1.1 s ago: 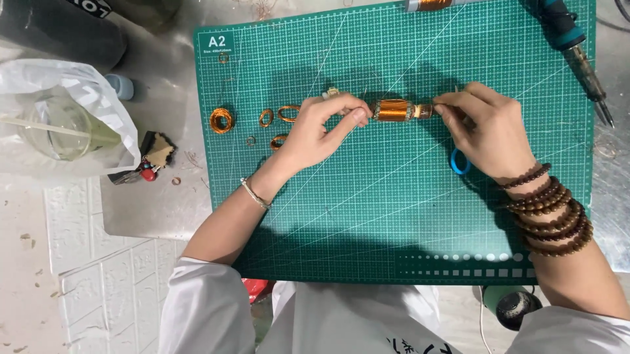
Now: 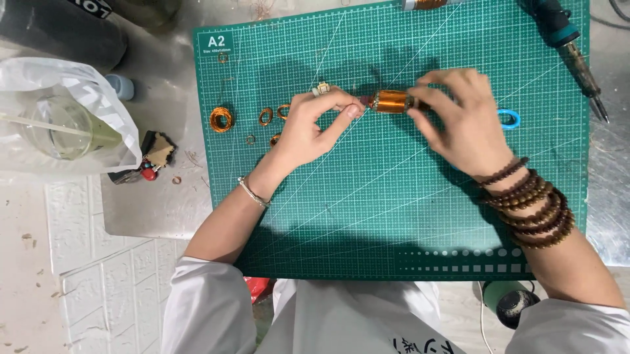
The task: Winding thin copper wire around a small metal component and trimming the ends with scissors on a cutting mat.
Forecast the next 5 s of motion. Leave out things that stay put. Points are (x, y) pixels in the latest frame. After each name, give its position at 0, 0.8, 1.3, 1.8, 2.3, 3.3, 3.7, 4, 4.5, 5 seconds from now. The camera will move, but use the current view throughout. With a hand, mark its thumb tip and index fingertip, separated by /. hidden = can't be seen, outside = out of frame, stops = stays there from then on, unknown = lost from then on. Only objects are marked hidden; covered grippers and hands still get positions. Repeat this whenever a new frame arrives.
copper-wound motor armature: (393, 101) (381, 107) (390, 104) (393, 102) (395, 96) stops
thin copper wire strand: hidden hidden hidden hidden hidden hidden (448, 96) (450, 94) (462, 96) (456, 96)
left hand: (358, 109)/(364, 108) (352, 113)/(364, 118) (329, 86)/(328, 80) (364, 97)/(368, 97) (341, 80)/(343, 79) (380, 105)/(388, 83) (381, 104)/(389, 86) (382, 103)/(388, 86) (377, 104)/(387, 84) (374, 104)/(385, 84)
right hand: (409, 112)/(414, 91) (391, 107)/(395, 109) (399, 114)/(400, 89) (405, 110)/(409, 101) (434, 81)/(436, 82) (457, 85)/(458, 89) (462, 96)/(462, 102) (468, 95)/(469, 99) (485, 92)/(485, 99) (481, 99)/(482, 105)

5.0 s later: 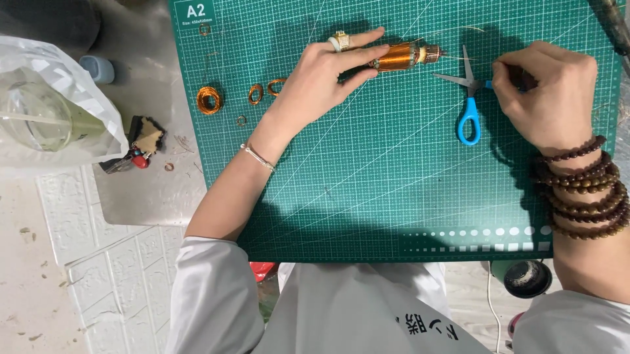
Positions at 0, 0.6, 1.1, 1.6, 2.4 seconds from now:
thin copper wire strand: (469, 58) (513, 56) (551, 49) hidden hidden
right hand: (498, 60)/(499, 68) (537, 55)/(538, 62) (576, 53)/(582, 56) (589, 51)/(592, 42) (444, 95)/(453, 86)

